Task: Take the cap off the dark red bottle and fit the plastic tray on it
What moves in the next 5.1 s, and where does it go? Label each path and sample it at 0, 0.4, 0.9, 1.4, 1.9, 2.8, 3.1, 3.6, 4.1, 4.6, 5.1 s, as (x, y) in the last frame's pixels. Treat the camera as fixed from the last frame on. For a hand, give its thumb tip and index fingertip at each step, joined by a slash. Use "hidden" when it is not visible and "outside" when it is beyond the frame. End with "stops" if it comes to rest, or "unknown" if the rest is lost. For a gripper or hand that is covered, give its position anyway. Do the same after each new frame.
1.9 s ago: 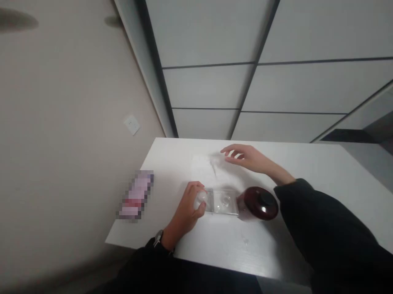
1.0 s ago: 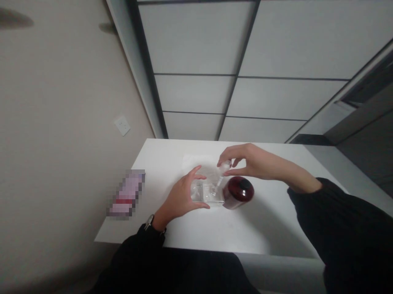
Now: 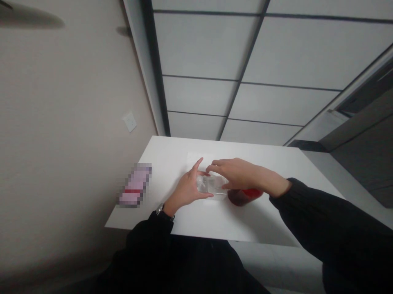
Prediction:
dark red bottle: (243, 196) (243, 196) (243, 196) (243, 196) (243, 196) (243, 196) (243, 196) (240, 188) stops
right hand: (220, 188)/(207, 174) (218, 187)/(210, 178) (213, 187)/(216, 179) (219, 185)/(211, 180) (216, 188)/(220, 181) (234, 168)/(232, 164) (249, 179)/(251, 174) (253, 179)/(247, 172) (242, 184)/(247, 172) (241, 182)/(243, 171) (249, 181)/(243, 175)

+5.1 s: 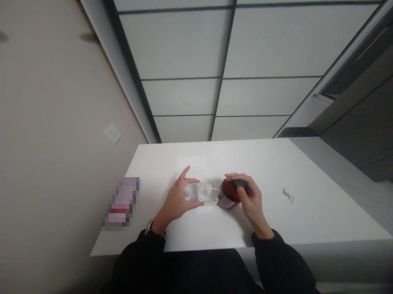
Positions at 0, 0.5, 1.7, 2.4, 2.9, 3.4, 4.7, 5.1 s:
black bottle cap: (239, 185) (259, 177) (221, 170) stops
white pump dispenser head: (189, 191) (189, 191) (186, 191) (186, 191) (186, 190) (188, 192) (177, 177) (182, 160)
left hand: (201, 203)/(189, 166) (203, 205)/(189, 167) (195, 202)/(186, 186) (195, 203)/(187, 184) (195, 203)/(187, 184) (198, 207)/(193, 187) (182, 182)/(172, 166) (188, 157)/(183, 150)
right hand: (237, 187)/(231, 181) (257, 179)/(252, 171) (220, 174)/(219, 168) (221, 173)/(219, 169) (221, 173)/(219, 169) (220, 174)/(219, 170) (222, 172)/(219, 169) (222, 172)/(219, 169)

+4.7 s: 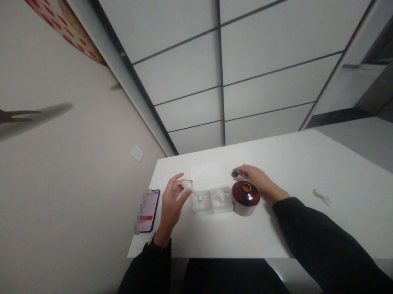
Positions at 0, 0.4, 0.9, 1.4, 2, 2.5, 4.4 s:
white pump dispenser head: (188, 185) (193, 169) (197, 174) stops
white pump dispenser head: (221, 196) (221, 196) (221, 196) (221, 196) (213, 193) hidden (217, 193)
left hand: (192, 189)/(183, 175) (197, 166)/(193, 160) (201, 169)/(198, 165) (223, 216)/(218, 186) (217, 213)/(210, 180) (217, 213)/(208, 176) (222, 218)/(207, 176)
right hand: (236, 177)/(233, 174) (236, 176)/(233, 173) (236, 177)/(233, 172) (220, 183)/(217, 177) (217, 199)/(210, 191) (214, 203)/(204, 188) (227, 192)/(212, 199)

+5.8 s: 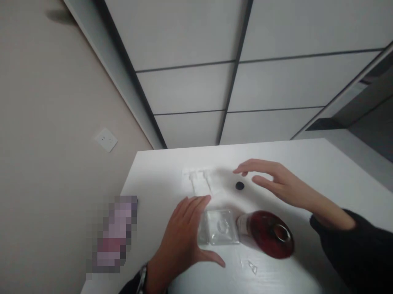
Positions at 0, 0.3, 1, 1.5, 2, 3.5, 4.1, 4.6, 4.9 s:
dark red bottle: (265, 234) (258, 224) (250, 270) (240, 266) stops
clear square plastic bottle: (203, 229) (195, 234) (186, 269) outside outside outside outside stops
left hand: (226, 274)/(210, 201) (209, 261)/(187, 199) outside/(177, 246) outside/(193, 264) outside/(216, 273) outside outside/(245, 288) outside/(245, 288) outside/(247, 291)
right hand: (251, 178)/(235, 176) (289, 270)/(280, 205) outside/(265, 270) outside/(265, 280) outside/(263, 277) outside/(261, 274) outside/(262, 275) outside/(264, 278) outside/(264, 276)

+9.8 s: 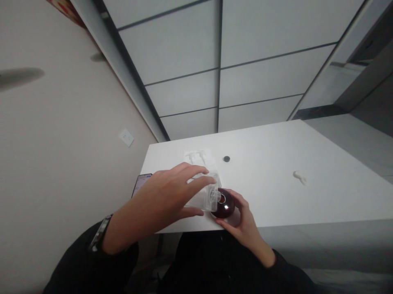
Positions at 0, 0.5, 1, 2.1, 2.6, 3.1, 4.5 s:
dark red bottle: (225, 205) (226, 205) (226, 205) (227, 206) (229, 206) (230, 207) (235, 209)
clear square plastic bottle: (203, 196) (205, 197) (207, 196) (210, 197) (214, 197) (216, 197) (224, 196)
left hand: (197, 211)/(211, 183) (199, 211)/(213, 185) (200, 209)/(214, 186) (202, 210)/(220, 188) (205, 211)/(223, 191) (210, 213)/(223, 196) (227, 223)/(232, 192)

